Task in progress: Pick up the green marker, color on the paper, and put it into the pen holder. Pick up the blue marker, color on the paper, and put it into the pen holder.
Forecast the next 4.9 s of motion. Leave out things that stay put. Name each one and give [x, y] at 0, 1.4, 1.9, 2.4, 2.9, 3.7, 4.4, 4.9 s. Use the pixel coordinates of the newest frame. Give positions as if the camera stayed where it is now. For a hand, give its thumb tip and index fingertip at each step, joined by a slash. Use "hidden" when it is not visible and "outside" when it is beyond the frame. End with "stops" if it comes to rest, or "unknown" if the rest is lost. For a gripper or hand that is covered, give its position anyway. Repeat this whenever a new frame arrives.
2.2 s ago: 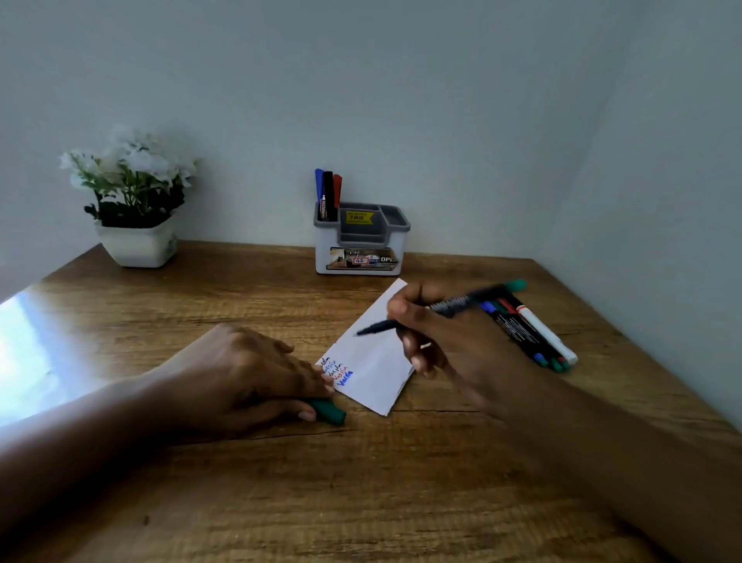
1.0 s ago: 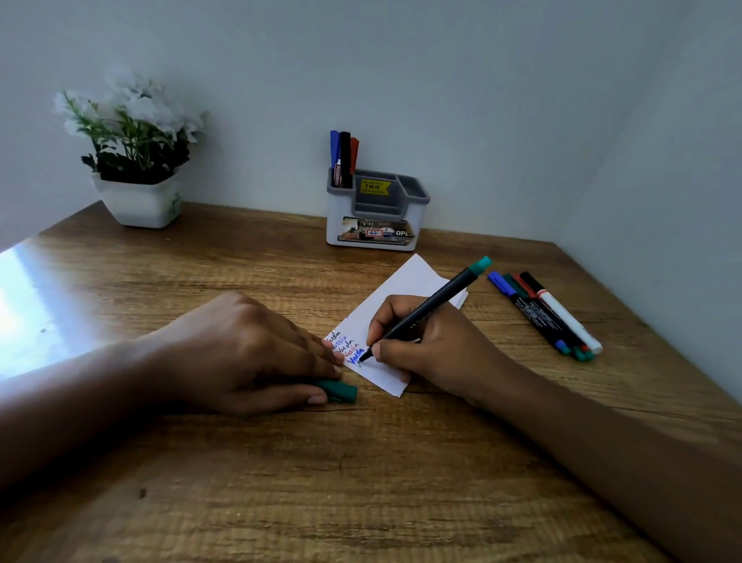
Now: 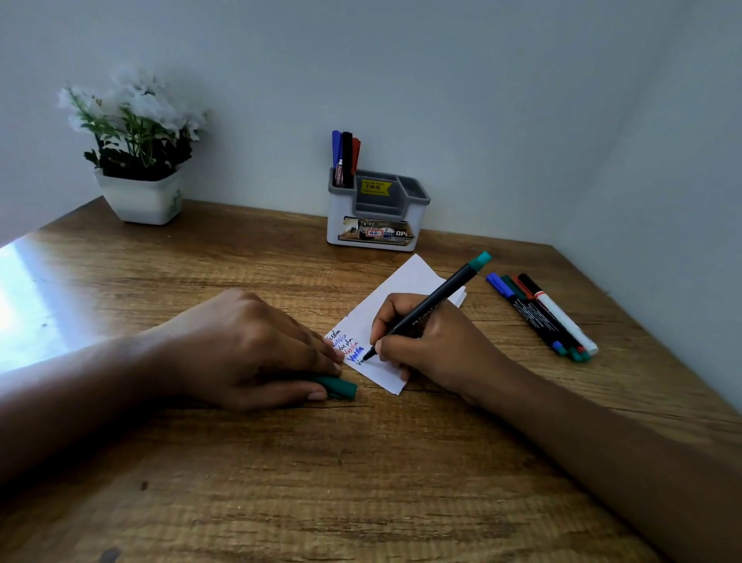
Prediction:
green marker with black barrel: [428, 304] [430, 304] [461, 288] [488, 267] [478, 273] [459, 163] [428, 165] [426, 165]
left hand: [324, 392]/[346, 377] [326, 393]/[345, 378] [331, 380]/[345, 366] [335, 319]/[353, 305] [367, 324]/[373, 299] [384, 223]/[327, 174] [366, 225]/[332, 182] [366, 227]/[332, 185]
right hand: [372, 344]/[371, 343] [376, 334]/[375, 336] [396, 302]/[395, 298] [413, 281]/[409, 284] [386, 302]/[391, 301] [460, 162]/[462, 174] [434, 157]/[427, 158] [428, 139]/[422, 128]

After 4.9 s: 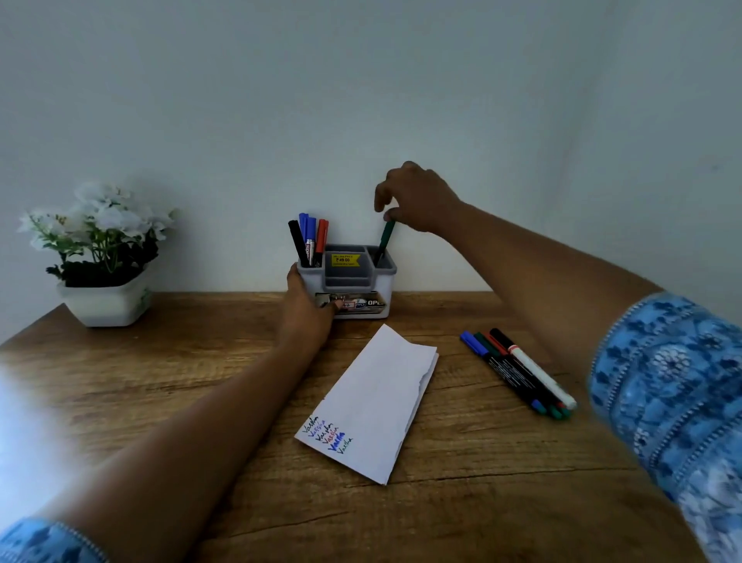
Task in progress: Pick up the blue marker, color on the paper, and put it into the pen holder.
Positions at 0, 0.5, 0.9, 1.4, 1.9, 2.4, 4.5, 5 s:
blue marker with black barrel: [503, 373] [503, 373] [495, 376] [416, 368] [430, 374] [424, 355] [411, 392] [411, 391]
left hand: [337, 300]/[300, 264] [339, 374]/[337, 336] [363, 478]/[366, 404] [347, 403]/[338, 319] [369, 411]/[371, 408] [378, 394]/[373, 398] [318, 506]/[331, 484] [318, 501]/[334, 484]
right hand: [385, 214]/[378, 204] [492, 349]/[501, 345] [494, 387]/[513, 375] [433, 368]/[434, 363] [397, 397]/[392, 381] [405, 339]/[394, 347] [363, 430]/[355, 431] [361, 429]/[356, 429]

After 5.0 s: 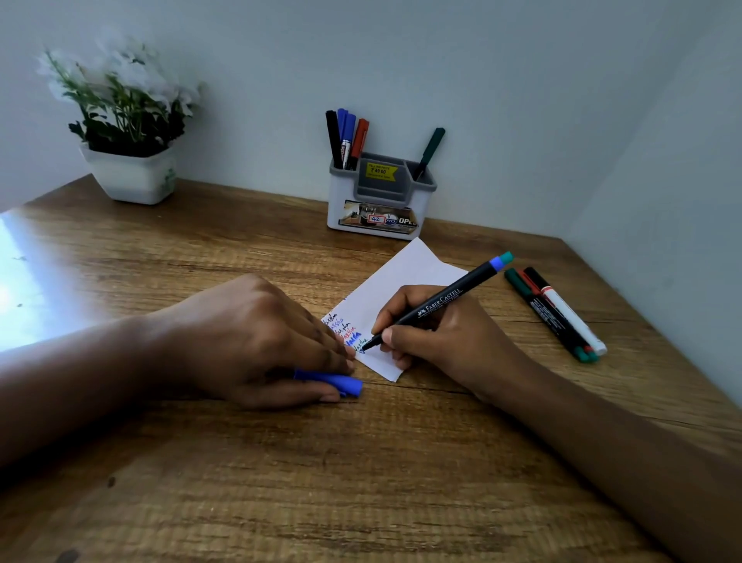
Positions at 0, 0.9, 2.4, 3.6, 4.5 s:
blue marker with black barrel: [438, 302] [439, 296] [464, 280] [443, 279] [436, 161]
left hand: [328, 388]/[344, 378] [331, 386]/[347, 380] [341, 388]/[355, 372] [376, 307]/[380, 318] [362, 206]/[326, 158]
right hand: [379, 332]/[374, 331] [382, 326]/[376, 328] [404, 297]/[399, 300] [394, 282]/[405, 296] [446, 154]/[439, 144]

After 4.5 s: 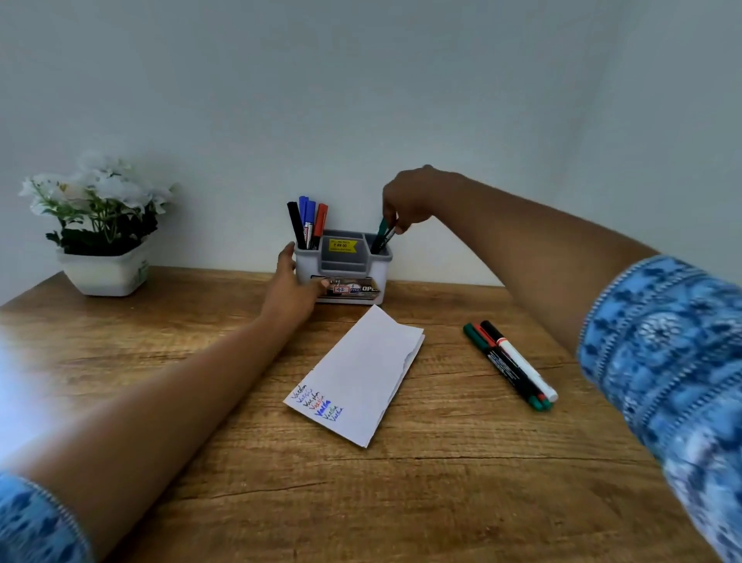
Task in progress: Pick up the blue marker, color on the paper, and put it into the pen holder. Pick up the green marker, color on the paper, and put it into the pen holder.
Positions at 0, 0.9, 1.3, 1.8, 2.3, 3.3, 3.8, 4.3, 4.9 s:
green marker with black barrel: [503, 366] [503, 366] [499, 370] [423, 369] [405, 357] [447, 329] [412, 375] [406, 368] [402, 368]
left hand: [327, 279]/[291, 239] [322, 287]/[291, 251] [359, 374]/[363, 327] [372, 390]/[367, 314] [371, 369]/[366, 359] [312, 452]/[338, 423] [303, 468]/[326, 446] [311, 466]/[325, 451] [311, 465]/[323, 453]
right hand: [397, 229]/[391, 220] [481, 354]/[490, 345] [476, 358]/[498, 358] [410, 370]/[414, 360] [404, 361]/[404, 354] [434, 313]/[406, 296] [356, 388]/[348, 377] [355, 407]/[353, 404] [352, 406]/[352, 406]

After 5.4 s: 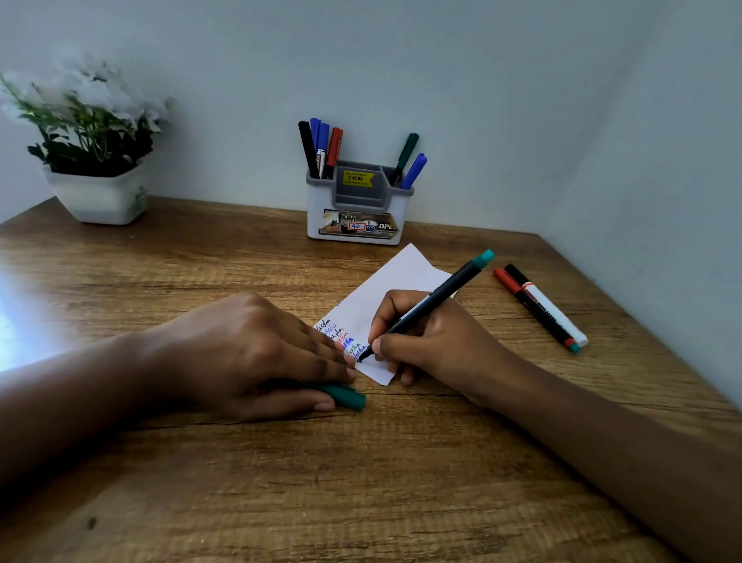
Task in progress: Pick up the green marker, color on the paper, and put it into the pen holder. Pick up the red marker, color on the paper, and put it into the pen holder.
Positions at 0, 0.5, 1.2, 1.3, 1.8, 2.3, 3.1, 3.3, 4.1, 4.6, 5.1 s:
green marker with black barrel: [427, 304] [429, 300] [432, 297] [431, 297] [433, 294] [451, 286] [461, 266] [449, 277] [563, 87] [423, 145] [415, 162]
left hand: [333, 390]/[345, 385] [325, 405]/[343, 387] [335, 392]/[352, 380] [334, 393]/[351, 380] [336, 390]/[353, 377] [333, 396]/[356, 380] [355, 310]/[366, 297] [374, 316]/[381, 315] [358, 205]/[320, 148] [347, 218]/[306, 165] [350, 219]/[309, 169]
right hand: [369, 343]/[369, 342] [374, 340]/[372, 337] [375, 332]/[376, 336] [376, 331]/[377, 334] [375, 324]/[378, 331] [392, 310]/[395, 316] [424, 263]/[417, 269] [398, 282]/[397, 285] [526, 85]/[514, 107] [428, 124]/[430, 117] [437, 122]/[430, 118]

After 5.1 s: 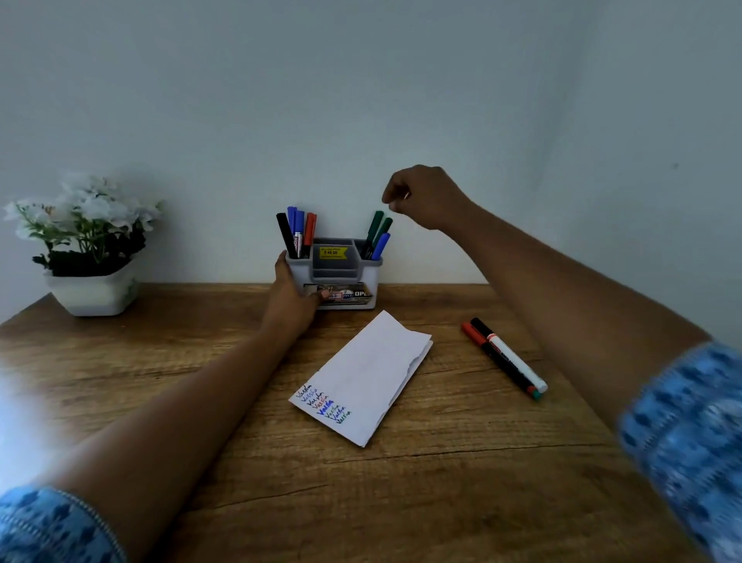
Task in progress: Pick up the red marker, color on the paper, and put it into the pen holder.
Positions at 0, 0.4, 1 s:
left hand: [326, 291]/[287, 249] [320, 298]/[277, 265] [375, 448]/[372, 376]
right hand: [393, 205]/[388, 201] [476, 326]/[485, 326] [477, 358]/[493, 354]

